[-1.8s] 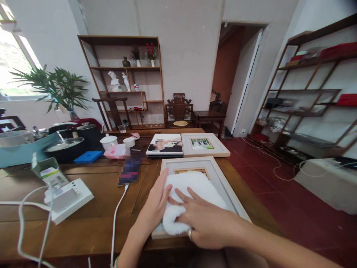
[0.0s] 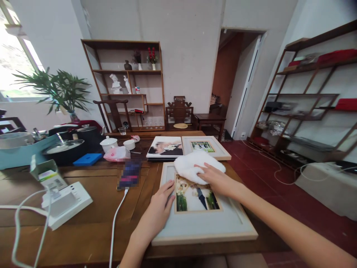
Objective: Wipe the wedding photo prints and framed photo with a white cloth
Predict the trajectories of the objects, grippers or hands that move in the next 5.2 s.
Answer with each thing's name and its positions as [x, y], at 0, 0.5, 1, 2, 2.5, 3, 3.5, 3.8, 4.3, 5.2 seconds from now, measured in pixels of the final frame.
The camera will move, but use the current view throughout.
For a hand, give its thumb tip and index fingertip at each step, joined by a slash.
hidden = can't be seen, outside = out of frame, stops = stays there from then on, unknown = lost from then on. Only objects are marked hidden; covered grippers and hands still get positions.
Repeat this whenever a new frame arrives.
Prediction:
fluffy white cloth: [199, 167] [211, 165] [220, 195] [222, 200] [218, 172] [229, 197] [218, 181] [213, 167] [223, 218] [220, 214]
right hand: [213, 182]/[196, 181] [220, 178]/[208, 173] [220, 219]/[210, 216] [233, 227]/[210, 216] [215, 186]/[203, 176] [229, 221]/[210, 209] [219, 198]/[203, 186] [212, 185]/[198, 177] [233, 256]/[206, 242] [230, 245]/[212, 252]

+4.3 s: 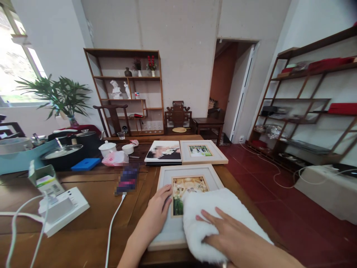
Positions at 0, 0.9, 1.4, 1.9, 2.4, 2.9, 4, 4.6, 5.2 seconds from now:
fluffy white cloth: [219, 221] [215, 217] [202, 175] [199, 173] [197, 172] [208, 216] [201, 207] [222, 169] [188, 170]
left hand: [170, 199]/[176, 191] [171, 199]/[176, 191] [171, 200]/[176, 191] [170, 199]/[176, 190] [171, 199]/[176, 191] [170, 200]/[176, 190] [172, 198]/[169, 178] [174, 204]/[177, 189] [175, 204]/[176, 189]
right hand: [228, 260]/[202, 246] [224, 248]/[207, 256] [194, 188]/[187, 181] unknown

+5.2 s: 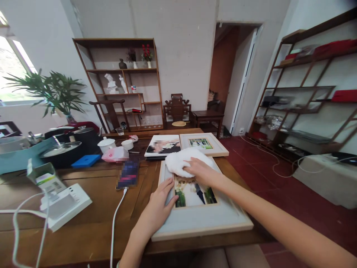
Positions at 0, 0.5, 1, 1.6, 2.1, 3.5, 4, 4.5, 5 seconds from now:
fluffy white cloth: [188, 163] [221, 146] [212, 175] [210, 175] [217, 186] [209, 201] [206, 163] [210, 215] [204, 162]
right hand: [194, 173]/[184, 174] [221, 159]/[209, 156] [215, 192]/[203, 190] [211, 191]/[196, 181] [219, 204]/[204, 200] [222, 229]/[198, 219] [205, 180]/[193, 173] [224, 254]/[192, 239] [207, 178]/[191, 172]

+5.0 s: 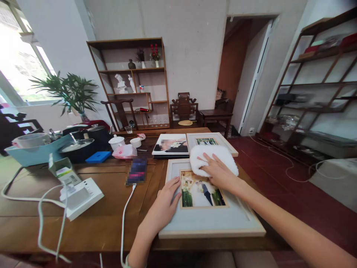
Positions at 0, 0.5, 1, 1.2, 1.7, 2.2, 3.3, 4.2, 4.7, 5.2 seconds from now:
fluffy white cloth: [213, 162] [214, 219] [212, 145] [204, 165] [212, 207] [204, 162] [196, 186] [227, 139] [195, 163] [218, 162]
left hand: [180, 193]/[184, 182] [179, 193]/[184, 181] [179, 192]/[184, 181] [179, 192]/[184, 181] [178, 192]/[184, 182] [178, 193]/[183, 181] [172, 184]/[170, 169] [180, 194]/[183, 182] stops
right hand: [215, 178]/[198, 171] [238, 255]/[205, 253] [220, 161]/[202, 157] [211, 176]/[197, 173] [214, 238]/[197, 229] [203, 180]/[189, 171] [191, 212]/[177, 205] [225, 151]/[220, 146] [204, 174]/[192, 175] [229, 174]/[211, 168]

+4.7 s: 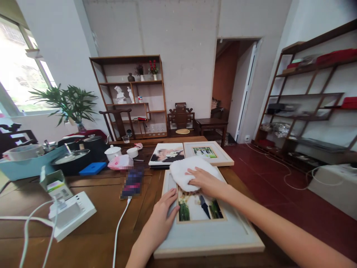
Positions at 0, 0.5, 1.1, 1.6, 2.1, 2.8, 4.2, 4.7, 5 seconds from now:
fluffy white cloth: [192, 173] [214, 172] [229, 228] [209, 172] [220, 226] [207, 192] [208, 213] [191, 189] [196, 214]
left hand: [178, 206]/[182, 195] [177, 206]/[181, 195] [178, 207]/[182, 195] [177, 207]/[181, 195] [178, 206]/[182, 195] [178, 206]/[181, 193] [175, 204]/[180, 192] [172, 198]/[165, 179] [172, 199]/[167, 180]
right hand: [201, 185]/[190, 186] [226, 184]/[208, 178] [242, 261]/[214, 249] [208, 189]/[196, 180] [240, 261]/[222, 267] [212, 214]/[195, 211] [202, 225]/[188, 220] [184, 209]/[173, 201] [203, 249]/[179, 247]

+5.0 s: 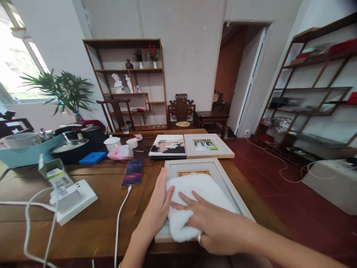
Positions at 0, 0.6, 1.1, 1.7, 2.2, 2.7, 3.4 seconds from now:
fluffy white cloth: [196, 203] [239, 194] [186, 156] [221, 165] [236, 211] [214, 175] [206, 166]
left hand: [172, 188]/[167, 170] [177, 195]/[181, 182] [178, 194]/[181, 182] [176, 194]/[180, 181] [177, 195]/[181, 183] [177, 196]/[181, 182] [174, 191]/[179, 180]
right hand: [202, 234]/[179, 232] [244, 211]/[233, 197] [190, 167]/[181, 165] [231, 176]/[216, 178] [243, 236]/[220, 230] [219, 193]/[199, 185] [207, 184]/[190, 174]

